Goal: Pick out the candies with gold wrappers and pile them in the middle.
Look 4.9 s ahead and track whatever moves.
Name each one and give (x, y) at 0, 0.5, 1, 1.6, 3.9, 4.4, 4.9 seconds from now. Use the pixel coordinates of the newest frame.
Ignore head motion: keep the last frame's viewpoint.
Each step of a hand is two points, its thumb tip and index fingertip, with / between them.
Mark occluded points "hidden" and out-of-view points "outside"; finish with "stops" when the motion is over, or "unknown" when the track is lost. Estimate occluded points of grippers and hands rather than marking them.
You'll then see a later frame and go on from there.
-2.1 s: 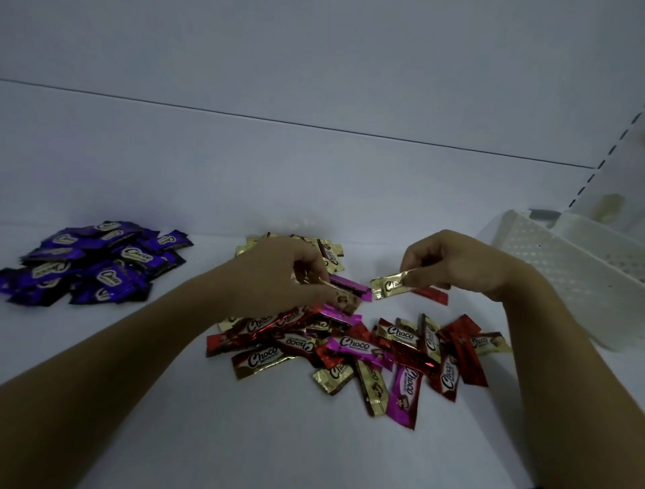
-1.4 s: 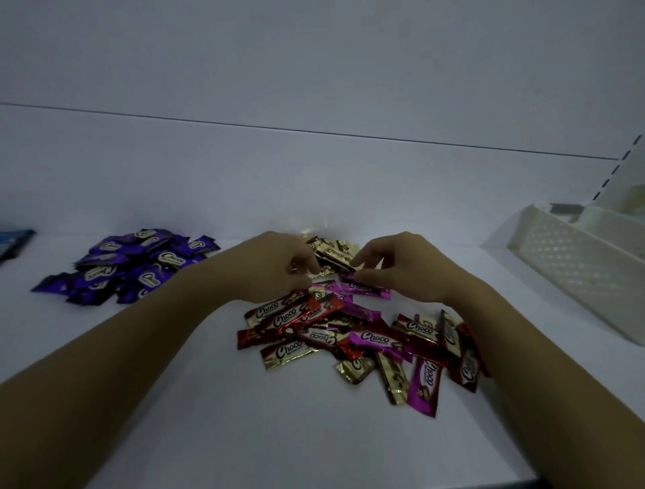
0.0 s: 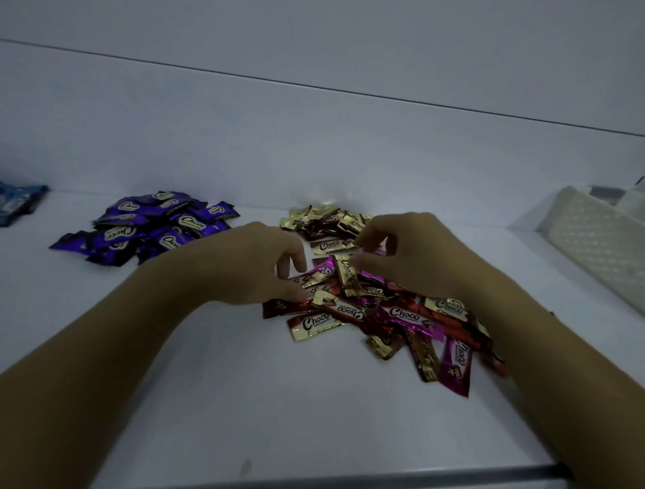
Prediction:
gold candy bar: (348, 274) (343, 237) hidden hidden hidden hidden hidden
gold candy bar: (310, 278) (321, 224) hidden hidden hidden hidden hidden
gold candy bar: (338, 307) (338, 307) (338, 307) (353, 275) hidden hidden hidden
gold candy bar: (315, 324) (315, 324) (315, 324) (315, 324) hidden (339, 298) (307, 201)
gold candy bar: hidden hidden hidden hidden (376, 331) (388, 283) (355, 217)
left hand: (314, 292)/(313, 269) (312, 223)/(303, 228) (333, 294)/(333, 287) (341, 297)/(345, 277) unknown
right hand: (347, 256)/(355, 247) (345, 239)/(350, 243) (351, 273)/(349, 263) (361, 282)/(338, 266) (360, 321)/(360, 314) (368, 316)/(366, 315) (383, 197)/(385, 196)

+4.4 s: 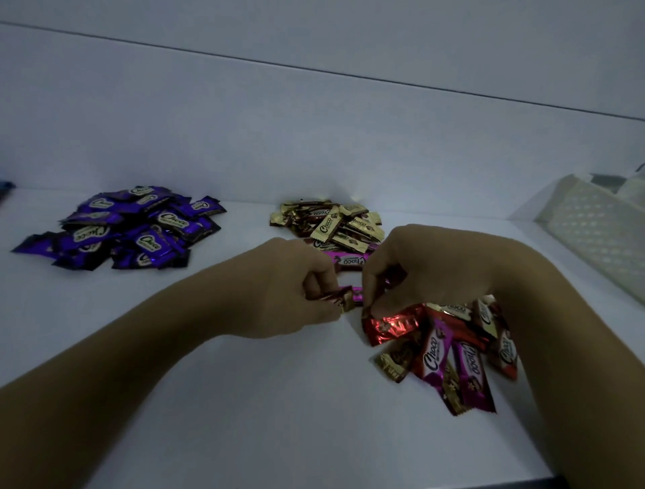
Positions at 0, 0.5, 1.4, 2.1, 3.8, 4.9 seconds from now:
gold candy bar: (336, 297) (298, 193) hidden hidden hidden hidden
gold candy bar: (388, 280) (350, 210) hidden hidden hidden hidden
gold candy bar: (450, 311) (450, 311) (450, 311) (450, 311) (526, 247) hidden
left hand: (343, 313)/(338, 304) (319, 199)/(301, 170) (352, 302)/(369, 255) (380, 297)/(381, 274) (481, 312)/(468, 276) (461, 286)/(461, 265)
right hand: (367, 317)/(364, 316) (381, 187)/(382, 186) (392, 249)/(376, 233) (419, 265)/(396, 251) (501, 232)/(508, 228) (466, 256)/(466, 250)

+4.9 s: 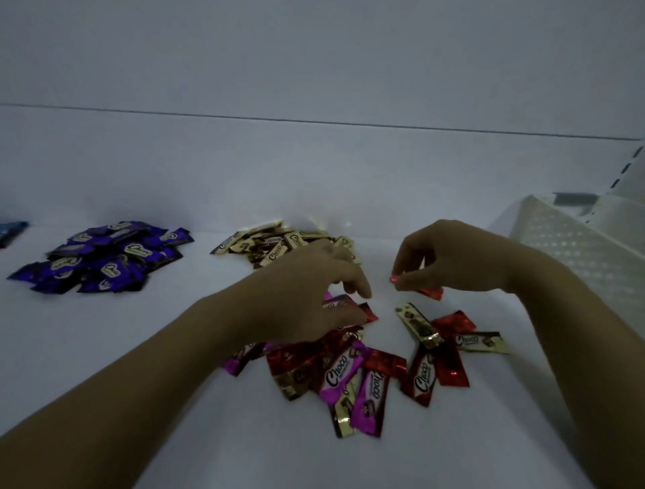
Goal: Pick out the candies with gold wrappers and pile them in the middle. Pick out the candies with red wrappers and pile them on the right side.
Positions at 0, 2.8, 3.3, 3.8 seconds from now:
gold candy bar: (297, 380) hidden hidden (309, 294)
gold candy bar: (345, 411) (356, 356) (353, 322) (350, 289)
right hand: (390, 283)/(394, 277) (356, 370)/(334, 342) unknown

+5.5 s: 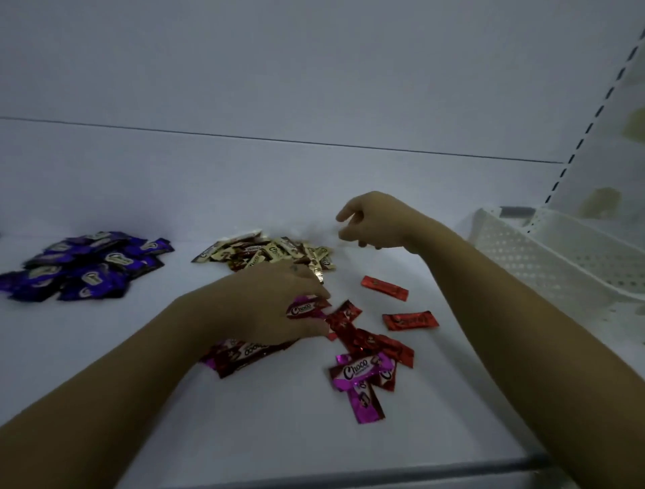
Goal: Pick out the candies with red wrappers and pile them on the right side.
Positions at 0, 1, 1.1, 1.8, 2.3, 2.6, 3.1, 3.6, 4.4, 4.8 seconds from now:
red candy bar: hidden hidden hidden hidden hidden (363, 331) (362, 322) (397, 248) (397, 253) (397, 253)
red candy bar: hidden hidden hidden hidden hidden hidden hidden (378, 299) (378, 299) (388, 287)
left hand: (333, 339)/(348, 293) (253, 333)/(253, 297) (263, 342)/(260, 301) (307, 363)/(290, 300) (348, 339)/(339, 299) (352, 314)/(364, 284) (339, 321)/(337, 301) (367, 306)/(354, 299) (379, 312)/(367, 286) (363, 295)/(345, 296)
right hand: (338, 233)/(337, 222) (319, 317)/(295, 306) (329, 322)/(307, 299) (364, 317)/(362, 298) (367, 343)/(350, 306) (376, 313)/(364, 290) (354, 322)/(350, 303) (414, 243)/(416, 238) (396, 261)/(401, 236) (372, 310)/(362, 283)

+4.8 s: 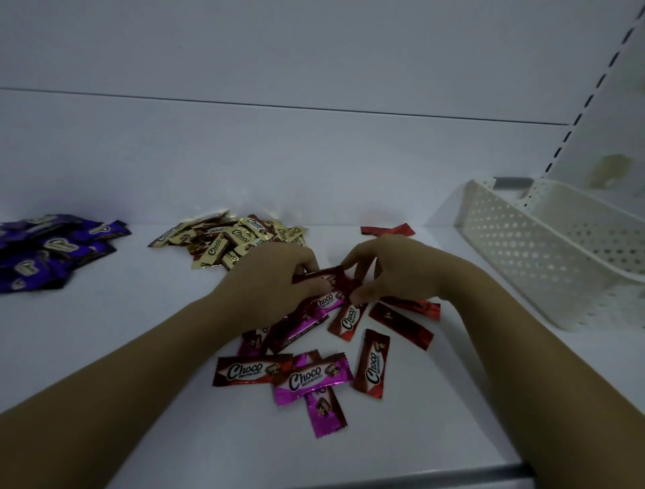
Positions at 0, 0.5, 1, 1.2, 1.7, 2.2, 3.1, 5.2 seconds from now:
red candy bar: (361, 270) (391, 232) hidden hidden hidden hidden hidden hidden
red candy bar: (321, 276) (336, 256) hidden hidden hidden hidden hidden hidden
red candy bar: (413, 307) (413, 307) (413, 307) (415, 301) (412, 274) (400, 237) hidden hidden
red candy bar: (401, 325) (401, 325) (401, 325) (401, 325) (405, 304) (386, 235) hidden hidden
red candy bar: (349, 318) (349, 318) (349, 318) (349, 318) (349, 318) (349, 318) (365, 291) hidden
red candy bar: (372, 363) (372, 363) (372, 363) (372, 363) (372, 363) (372, 363) (392, 298) hidden
red candy bar: (252, 370) (252, 370) (252, 370) (252, 370) (252, 370) (252, 370) (252, 370) (257, 295)
red candy bar: (171, 360) (171, 360) (171, 360) (171, 360) (171, 360) hidden hidden (184, 371)
left hand: (333, 279)/(315, 280) (328, 258)/(315, 267) (383, 250)/(382, 233) (392, 317)/(393, 290) (395, 300)/(394, 292) (379, 231)/(371, 207) (362, 283)/(351, 283) (195, 373)/(172, 366)
right hand: (346, 295)/(338, 265) (393, 233)/(396, 246) (403, 288)/(396, 264) (403, 308)/(392, 283) (401, 262)/(409, 273) (405, 239)/(405, 241) (392, 292)/(389, 294) (258, 309)/(276, 314)

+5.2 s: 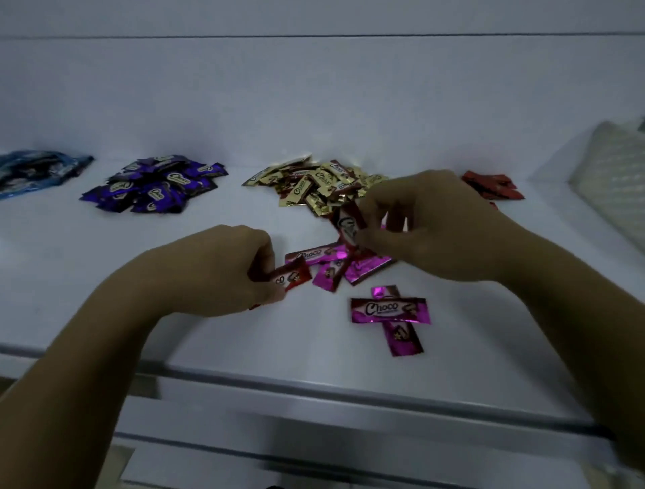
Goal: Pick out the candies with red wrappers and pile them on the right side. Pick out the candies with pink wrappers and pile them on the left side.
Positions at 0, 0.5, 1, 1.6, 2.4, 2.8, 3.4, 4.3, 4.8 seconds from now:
red candy bar: (349, 224) (500, 183) hidden hidden hidden hidden hidden hidden hidden
red candy bar: (285, 278) (459, 163) hidden hidden hidden hidden hidden hidden hidden
pink candy bar: (334, 268) (334, 268) (334, 268) (346, 245) (221, 220) (257, 218) (347, 203) (330, 203) (96, 194)
pink candy bar: hidden (406, 248) (406, 248) (400, 245) (302, 233) (329, 241) (399, 222) (406, 206) (146, 187)
left hand: (289, 290)/(270, 280) (466, 152)/(451, 155) (408, 239)/(407, 216) (358, 263)/(356, 230) (236, 230)/(218, 228) (275, 215)/(258, 220) (362, 189)/(332, 200) (328, 196)/(303, 209) (82, 192)/(75, 200)
right hand: (351, 235)/(367, 241) (520, 164)/(529, 154) (445, 206)/(447, 195) (392, 249)/(383, 233) (299, 248)/(316, 223) (310, 243)/(308, 228) (390, 214)/(391, 212) (407, 207)/(403, 205) (134, 182)/(147, 189)

